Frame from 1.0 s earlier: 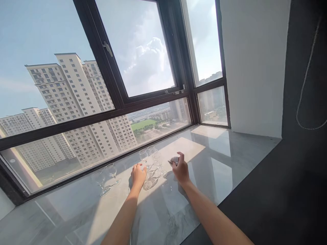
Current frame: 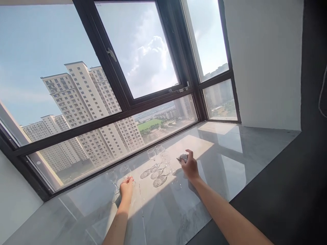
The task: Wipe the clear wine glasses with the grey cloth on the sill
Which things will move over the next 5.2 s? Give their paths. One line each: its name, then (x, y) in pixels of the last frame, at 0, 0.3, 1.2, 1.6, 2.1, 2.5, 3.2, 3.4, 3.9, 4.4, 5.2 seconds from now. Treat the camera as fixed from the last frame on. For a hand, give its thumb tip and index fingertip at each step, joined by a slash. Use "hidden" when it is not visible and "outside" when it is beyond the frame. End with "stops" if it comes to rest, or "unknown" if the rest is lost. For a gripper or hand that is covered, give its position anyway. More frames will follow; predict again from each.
grey cloth: (183, 159) (184, 158) (150, 178) (148, 179) (150, 176) (150, 183) (153, 177) (149, 182) (150, 181) (183, 155) (181, 157)
clear wine glass: (126, 174) (137, 184) (147, 196) (141, 178) (143, 185) (144, 188) (136, 181) (122, 188) (121, 189) (133, 183) (147, 178)
left hand: (132, 178)/(132, 179) (141, 186)/(142, 183) (138, 189)/(144, 186) (135, 187)/(138, 186) (135, 191)/(138, 192) (136, 194)/(140, 193) (140, 187)/(141, 191) (133, 184)/(135, 185) (137, 184)/(136, 186) (146, 186)/(146, 189) (165, 167)/(161, 169)
right hand: (184, 159)/(185, 151) (185, 158)/(187, 150) (151, 182)/(148, 172) (145, 184)/(147, 171) (151, 179)/(150, 170) (149, 187)/(149, 176) (149, 175)/(155, 167) (147, 181)/(151, 171) (147, 178)/(152, 170) (181, 155)/(183, 150) (181, 158)/(182, 150)

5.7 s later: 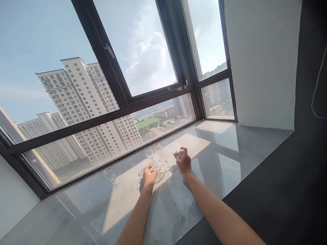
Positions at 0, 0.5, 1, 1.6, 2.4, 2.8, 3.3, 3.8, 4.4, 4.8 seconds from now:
grey cloth: (178, 154) (180, 155) (179, 154) (180, 155) (143, 180) (149, 175) (148, 176) (149, 177) (154, 173) (147, 178)
clear wine glass: (110, 177) (111, 177) (117, 174) (140, 180) (138, 178) (142, 180) (141, 177) (143, 181) (124, 181) (119, 187)
left hand: (157, 169)/(153, 165) (117, 183)/(110, 182) (121, 180)/(122, 179) (144, 184)/(148, 183) (131, 185)/(135, 183) (135, 187)/(141, 181) (138, 184)/(140, 183) (135, 188)/(141, 186) (138, 180)/(141, 180) (134, 181)/(136, 180)
right hand: (179, 156)/(180, 148) (179, 156)/(180, 149) (180, 156)/(180, 149) (179, 156)/(182, 151) (145, 184)/(142, 176) (150, 176)/(148, 169) (146, 176)/(149, 167) (150, 178)/(149, 170) (151, 171)/(156, 164) (146, 178)/(149, 169)

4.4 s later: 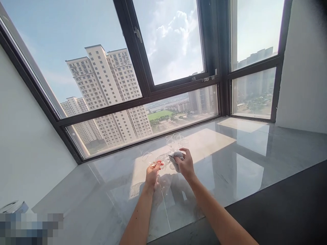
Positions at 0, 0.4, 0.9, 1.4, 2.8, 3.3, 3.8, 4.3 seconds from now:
grey cloth: (176, 159) (170, 162) (206, 143) (200, 145) stops
clear wine glass: (149, 161) (145, 165) (161, 163) (166, 162) (169, 160) (169, 160) (170, 160) (161, 173)
left hand: (160, 162)/(162, 163) (158, 162)/(158, 162) (170, 167)/(170, 170) (178, 168)/(178, 171) (193, 191)/(189, 198) (186, 178)/(187, 178) (189, 174)/(185, 164) (172, 195)/(172, 189)
right hand: (174, 156)/(178, 151) (170, 161)/(172, 154) (204, 145)/(207, 138) (202, 147)/(202, 139) (202, 148)/(203, 140) stops

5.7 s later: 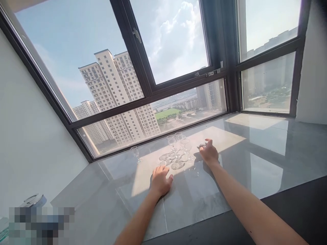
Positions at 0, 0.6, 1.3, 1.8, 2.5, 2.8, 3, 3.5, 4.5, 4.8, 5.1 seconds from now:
clear wine glass: (172, 153) (173, 153) (137, 168) (135, 156) stops
clear wine glass: (186, 151) (186, 151) (186, 151) (186, 151) (186, 151) (186, 151) (185, 151) (185, 158) (130, 167) stops
left hand: (169, 174)/(169, 169) (187, 167)/(184, 160) (147, 188)/(148, 177) (143, 169)/(143, 165) (153, 178)/(151, 172) (190, 179)/(187, 167) (195, 171)/(192, 160) (193, 188)/(193, 172) (148, 185)/(147, 178) (185, 173)/(183, 162) (195, 160)/(191, 153)

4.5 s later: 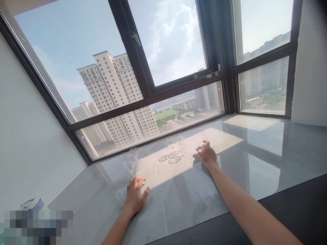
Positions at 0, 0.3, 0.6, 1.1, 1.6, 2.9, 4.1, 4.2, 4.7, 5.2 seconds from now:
clear wine glass: (171, 144) (171, 144) (171, 144) (171, 144) (171, 144) (170, 150) (144, 156) (143, 153) stops
clear wine glass: (180, 148) (180, 148) (180, 147) (169, 169) (145, 158) (143, 151) stops
left hand: (148, 187)/(147, 180) (185, 174)/(183, 164) (194, 162)/(190, 155) (183, 201)/(180, 183) (159, 172)/(154, 166) (183, 168)/(178, 160) (156, 168)/(151, 164) (158, 168)/(155, 164) (188, 158)/(184, 149) (188, 156)/(185, 150)

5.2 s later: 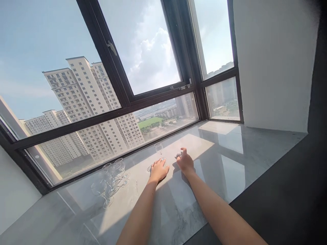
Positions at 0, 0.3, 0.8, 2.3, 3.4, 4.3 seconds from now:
grey cloth: (179, 155) (179, 155) (180, 155) (182, 155) (177, 158) (146, 176)
clear wine glass: (159, 150) (156, 157) (129, 183) (109, 185) (115, 183) (131, 179)
left hand: (168, 166)/(166, 160) (166, 177)/(164, 168) (142, 201)/(141, 197) (116, 194)/(111, 198) (122, 193)/(114, 191) (131, 186)/(133, 186)
right hand: (182, 157)/(181, 150) (181, 157)/(182, 150) (181, 158)/(182, 150) (181, 160)/(184, 151) (177, 158)/(180, 151) (152, 177)/(145, 167)

